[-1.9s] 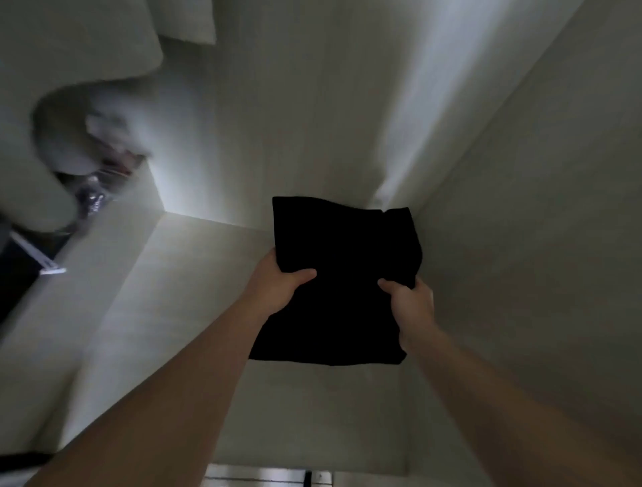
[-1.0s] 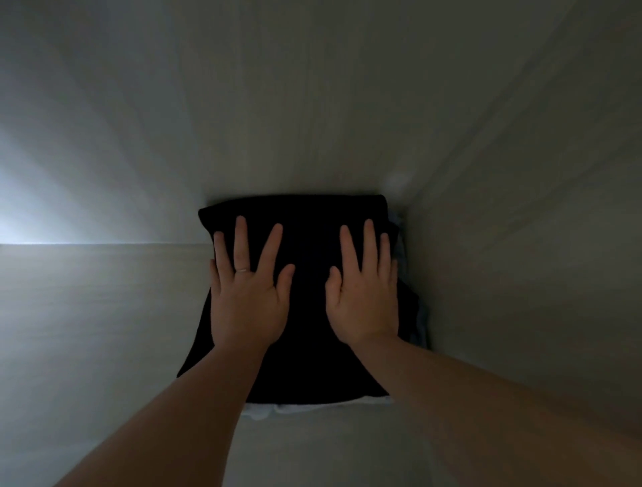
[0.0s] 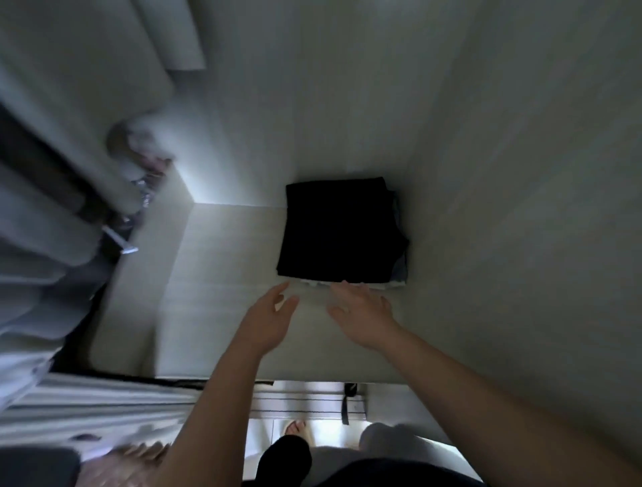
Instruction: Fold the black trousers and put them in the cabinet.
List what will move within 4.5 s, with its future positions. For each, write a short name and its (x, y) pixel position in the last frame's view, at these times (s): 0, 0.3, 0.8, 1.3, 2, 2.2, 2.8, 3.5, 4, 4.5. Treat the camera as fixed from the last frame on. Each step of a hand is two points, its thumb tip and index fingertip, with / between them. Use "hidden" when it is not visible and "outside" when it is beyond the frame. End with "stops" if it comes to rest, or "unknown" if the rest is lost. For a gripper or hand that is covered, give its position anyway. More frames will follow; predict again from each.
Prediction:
black trousers: (284, 459) (284, 459) outside outside hidden hidden hidden hidden hidden hidden
left hand: (296, 297)/(287, 284) (252, 352)/(233, 330) outside outside unknown
right hand: (329, 303)/(330, 280) (278, 352)/(277, 320) outside outside unknown

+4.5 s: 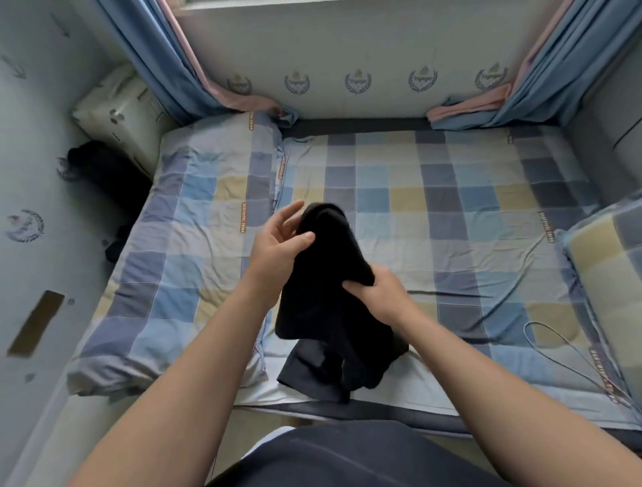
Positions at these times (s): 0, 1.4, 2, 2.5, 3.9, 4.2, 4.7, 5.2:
black trousers: (329, 296) (305, 280) (287, 307) (283, 300) (281, 312) (288, 310) (299, 318) (297, 305)
left hand: (314, 237)/(305, 206) (292, 242)/(284, 228) (258, 246)/(266, 256) (248, 215)/(270, 223) (264, 252)/(288, 242) (228, 270)/(239, 261) (187, 313)/(190, 307) (198, 285)/(206, 277)
right hand: (344, 283)/(345, 275) (325, 225)/(321, 227) (293, 265)/(317, 237) (295, 268)/(291, 273) (300, 283)/(300, 260) (356, 271)/(349, 267) (429, 296)/(421, 287) (404, 275)/(397, 265)

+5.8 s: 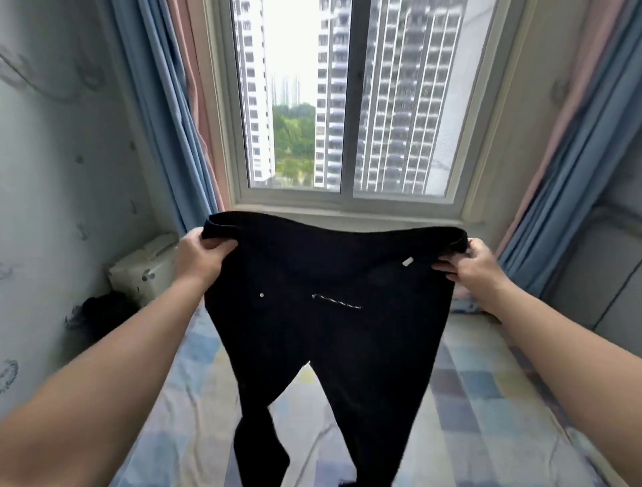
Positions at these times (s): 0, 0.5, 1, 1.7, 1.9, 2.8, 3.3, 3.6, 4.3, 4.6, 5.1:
black trousers: (331, 321) (333, 184) (331, 185) (351, 102) (353, 55) (272, 107) outside hidden hidden outside (215, 399)
left hand: (237, 242)/(224, 240) (199, 67)/(192, 81) (197, 96)/(186, 100) (296, 6)/outside (345, 23)/(348, 5) (240, 52)/(245, 36) outside outside outside (52, 287)/(51, 289) (199, 347)/(197, 350)
right hand: (449, 254)/(449, 249) (476, 91)/(503, 91) (465, 70)/(482, 74) outside outside (355, 88)/(361, 94) outside unknown

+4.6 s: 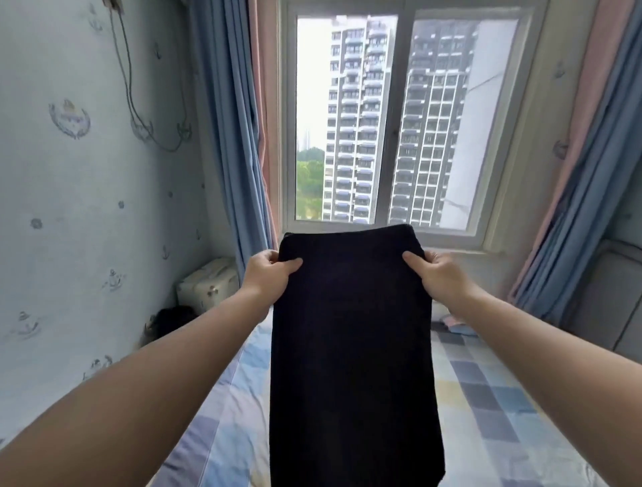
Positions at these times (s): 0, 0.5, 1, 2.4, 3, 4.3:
black trousers: (353, 356) (301, 383) (296, 420) outside outside outside
left hand: (301, 259)/(294, 261) (281, 342)/(279, 345) (288, 383)/(281, 375) outside outside outside
right hand: (403, 253)/(396, 265) (329, 340)/(330, 348) (312, 383)/(319, 372) outside outside outside

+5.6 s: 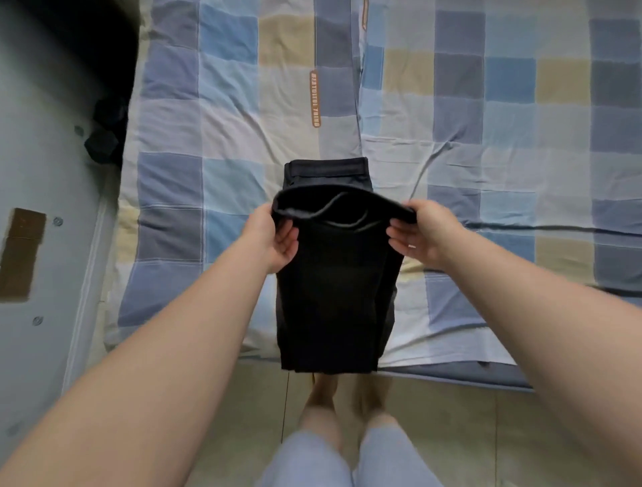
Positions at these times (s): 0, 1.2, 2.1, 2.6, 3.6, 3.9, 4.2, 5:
black trousers: (334, 271) (332, 259) (349, 319) (342, 265) (340, 251) (348, 258) (366, 290) outside
left hand: (283, 207)/(290, 214) (322, 320)/(281, 306) (319, 399)/(310, 395) (283, 249)/(301, 256) (320, 243)/(288, 232) (322, 241)/(311, 241) (330, 273)/(321, 275) outside
right hand: (401, 208)/(394, 212) (359, 324)/(372, 318) (398, 397)/(398, 395) (390, 251)/(384, 256) (365, 247)/(377, 239) (378, 246)/(376, 251) (401, 272)/(400, 274) outside

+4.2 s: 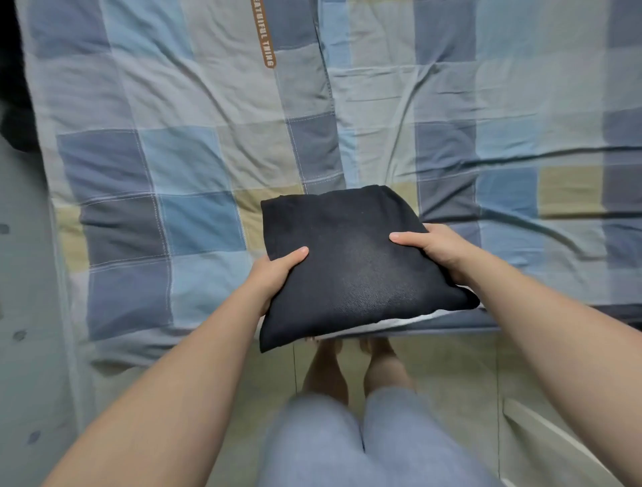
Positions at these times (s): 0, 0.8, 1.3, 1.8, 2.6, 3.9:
black trousers: (353, 263) outside hidden hidden outside outside
left hand: (310, 251)/(302, 252) outside unknown
right hand: (390, 239)/(390, 239) outside unknown

